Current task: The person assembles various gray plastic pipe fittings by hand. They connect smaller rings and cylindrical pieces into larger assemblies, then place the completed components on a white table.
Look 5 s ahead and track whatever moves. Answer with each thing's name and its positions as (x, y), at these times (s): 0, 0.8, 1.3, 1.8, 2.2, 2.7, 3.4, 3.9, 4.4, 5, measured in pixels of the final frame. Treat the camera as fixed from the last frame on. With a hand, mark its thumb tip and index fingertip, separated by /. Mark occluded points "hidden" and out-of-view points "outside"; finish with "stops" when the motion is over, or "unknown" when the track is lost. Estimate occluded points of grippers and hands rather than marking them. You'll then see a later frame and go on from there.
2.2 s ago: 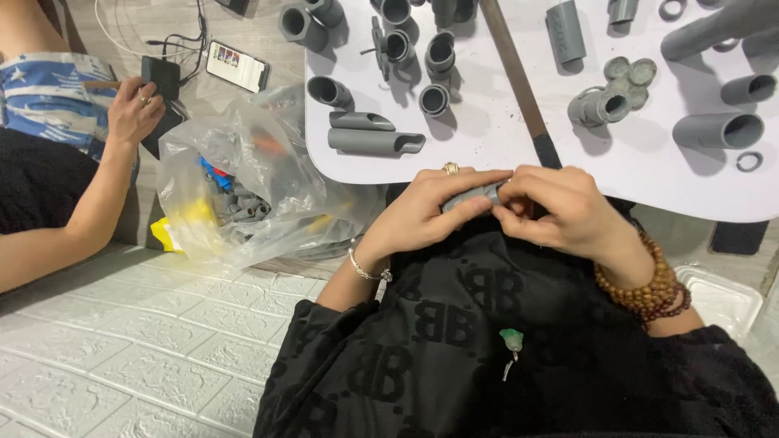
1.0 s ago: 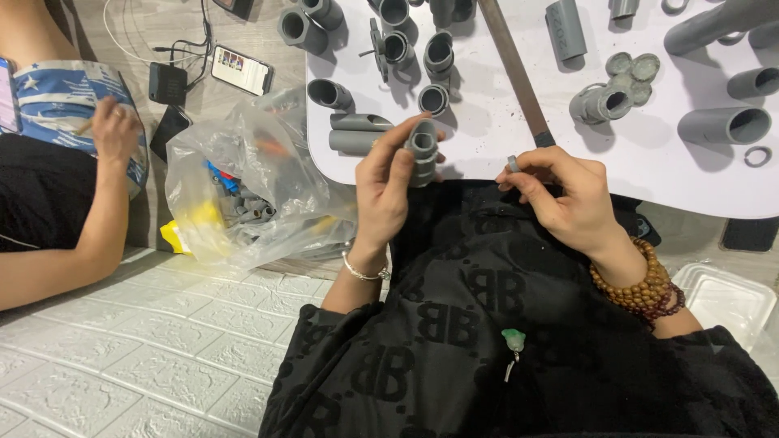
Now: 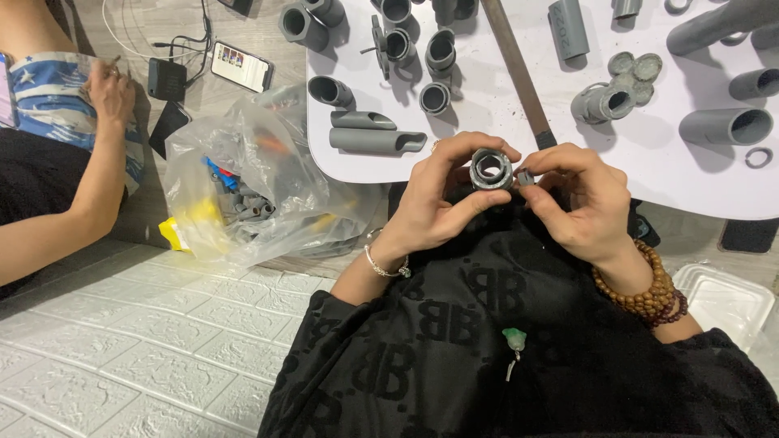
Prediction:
gray nested pipe fitting with slanted tip: (489, 169) (497, 172) (510, 169) (550, 182) (607, 129) hidden (664, 72) (654, 106) (637, 142) (613, 154)
small gray plastic ring: (526, 178) (521, 193) (521, 189) (558, 197) (621, 179) (672, 146) (620, 112) (610, 108) (638, 130) (630, 118)
left hand: (504, 195)/(498, 140) (509, 195)/(517, 138) (505, 192)/(529, 138) (525, 203)/(575, 137) unknown
right hand: (520, 181)/(530, 162) (512, 206)/(531, 175) (512, 198)/(530, 191) (541, 214)/(563, 197) (604, 200)/(641, 184) (664, 183)/(713, 142) (611, 127)/(643, 130) (612, 127)/(666, 109) unknown

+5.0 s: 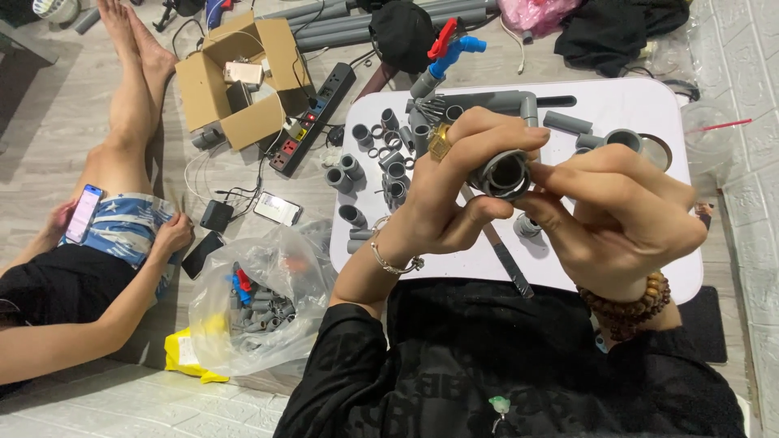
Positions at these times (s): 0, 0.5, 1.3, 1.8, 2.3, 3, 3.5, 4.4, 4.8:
gray nested pipe fitting with slanted tip: (500, 174) (515, 181) (508, 169) (503, 168) (500, 161) (511, 132) (520, 143) (514, 159) (498, 158)
small gray plastic ring: (521, 185) (533, 180) (528, 171) hidden hidden (523, 162) (520, 168) (532, 175) (507, 187)
left hand: (511, 212)/(536, 137) (527, 217)/(549, 152) (519, 191)/(541, 144) (509, 186)/(538, 143) (507, 178)/(536, 138) (501, 154)/(525, 89) (506, 172)/(538, 108) (530, 199)/(542, 132) (500, 193)/(531, 134)
right hand: (514, 195)/(542, 177) (539, 183)/(557, 180) (512, 180)/(532, 183) (511, 167)/(526, 176) (509, 173)/(528, 173) (521, 168)/(531, 171) (517, 174)/(526, 172) (536, 190)/(583, 151) (512, 190)/(544, 137)

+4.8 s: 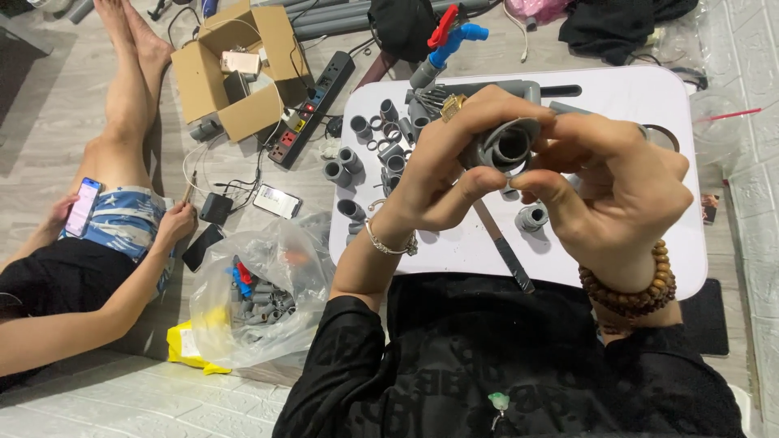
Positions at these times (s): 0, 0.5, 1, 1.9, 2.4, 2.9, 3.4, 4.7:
gray nested pipe fitting with slanted tip: (504, 146) (513, 133) (515, 134) (509, 154) (515, 162) (509, 154) (528, 147) (532, 142)
small gray plastic ring: (512, 176) (532, 150) (536, 135) (523, 183) (534, 176) (543, 175) (544, 173) (538, 164)
left hand: (505, 183)/(539, 121) (521, 157)/(551, 105) (532, 160)/(559, 97) (501, 175)/(546, 130) (518, 184)/(556, 122) (534, 204)/(543, 117) (540, 183)/(558, 106) (528, 166)/(557, 105)
right hand: (518, 180)/(552, 125) (531, 153)/(561, 121) (533, 144)/(540, 143) (530, 188)/(538, 193) (534, 180)/(538, 188) (540, 184)/(559, 180) (532, 181)/(547, 189) (540, 178)/(547, 171)

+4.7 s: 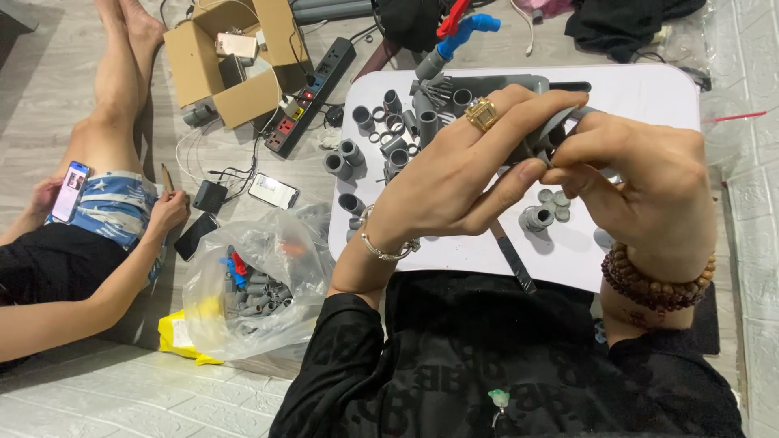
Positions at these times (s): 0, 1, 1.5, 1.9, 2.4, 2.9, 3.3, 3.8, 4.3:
gray nested pipe fitting with slanted tip: (543, 135) (527, 155) (509, 154) (512, 150) (500, 159) (506, 157) (518, 158) (534, 150) (527, 144)
small gray plastic ring: (547, 158) (540, 172) (519, 179) (515, 184) (567, 149) (567, 157) (555, 162) (567, 143) (588, 150)
left hand: (538, 160)/(571, 96) (516, 182)/(563, 120) (503, 182)/(546, 126) (514, 177)/(539, 107) (535, 195)/(525, 129) (531, 195)/(532, 138) (532, 192)/(543, 140) (539, 189)/(551, 135) (538, 179)/(545, 127)
right hand: (547, 173)/(556, 166) (523, 181)/(571, 141) (515, 196)/(549, 162) (520, 193)/(555, 142) (559, 164)/(579, 134) (555, 177)/(591, 129) (543, 190)/(576, 143) (555, 174)/(578, 128) (583, 154)/(602, 119)

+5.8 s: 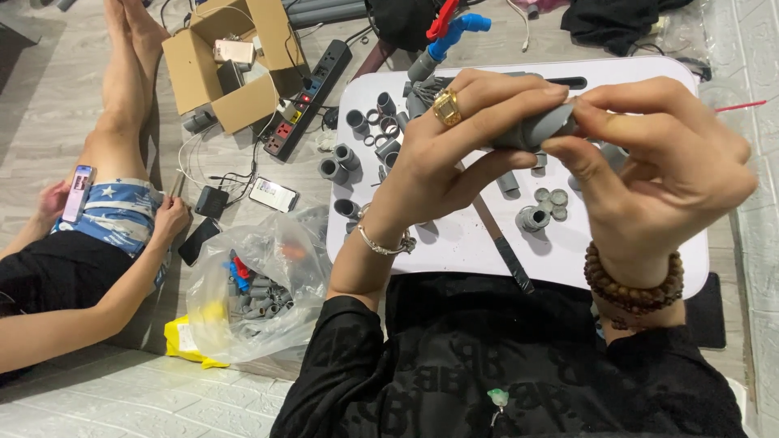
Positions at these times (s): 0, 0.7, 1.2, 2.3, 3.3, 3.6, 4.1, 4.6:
gray nested pipe fitting with slanted tip: (536, 128) (534, 143) (532, 144) (521, 131) (516, 152) stops
small gray plastic ring: (571, 125) (566, 134) (572, 136) (541, 111) (519, 115) (504, 107) (503, 117) (510, 121)
left hand: (546, 169)/(554, 102) (539, 187)/(561, 110) (547, 187)/(564, 110) (510, 133)/(545, 74) (504, 150)/(505, 106) (493, 141)/(484, 100) (485, 149)/(485, 109) (498, 151)/(498, 121)
right hand: (536, 142)/(573, 125) (573, 136)/(598, 128) (578, 128)/(590, 124) (497, 189)/(565, 106) (461, 163)/(531, 116) (473, 172)/(510, 103) (476, 178)/(507, 107) (477, 186)/(515, 117)

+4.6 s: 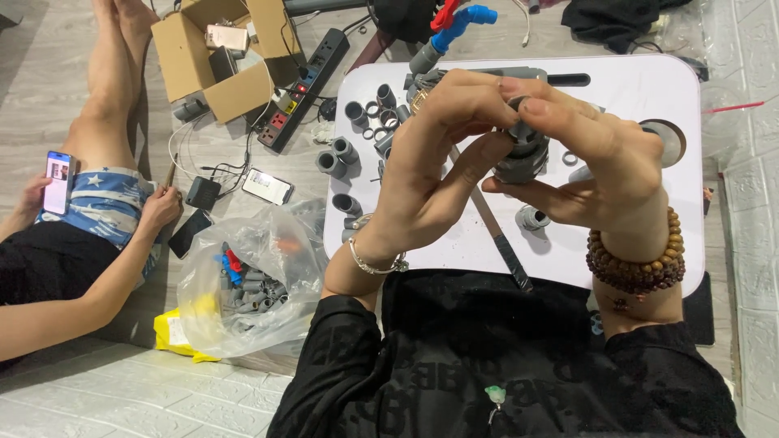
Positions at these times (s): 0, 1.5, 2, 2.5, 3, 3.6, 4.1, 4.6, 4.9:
gray nested pipe fitting with slanted tip: (521, 151) (518, 122) (499, 125) (515, 123) (511, 117) (500, 124) (497, 126) (518, 134) (531, 147)
small gray plastic ring: (520, 116) hidden hidden (499, 119) (493, 116) (481, 125) (476, 123) (489, 126) (498, 144)
left hand: (506, 147)/(510, 116) (490, 130)/(489, 111) (477, 131)/(467, 120) (482, 131)/(479, 112) (488, 130)/(478, 107) (470, 128)/(461, 107) (470, 135)/(458, 114) (477, 137)/(479, 113) (496, 166)/(499, 135)
right hand: (481, 182)/(525, 112) (518, 127)/(516, 99) (503, 124)/(496, 105) (498, 144)/(519, 91) (502, 133)/(508, 95) (498, 141)/(496, 105) (502, 134)/(492, 101) (521, 162)/(511, 99) (530, 176)/(520, 113)

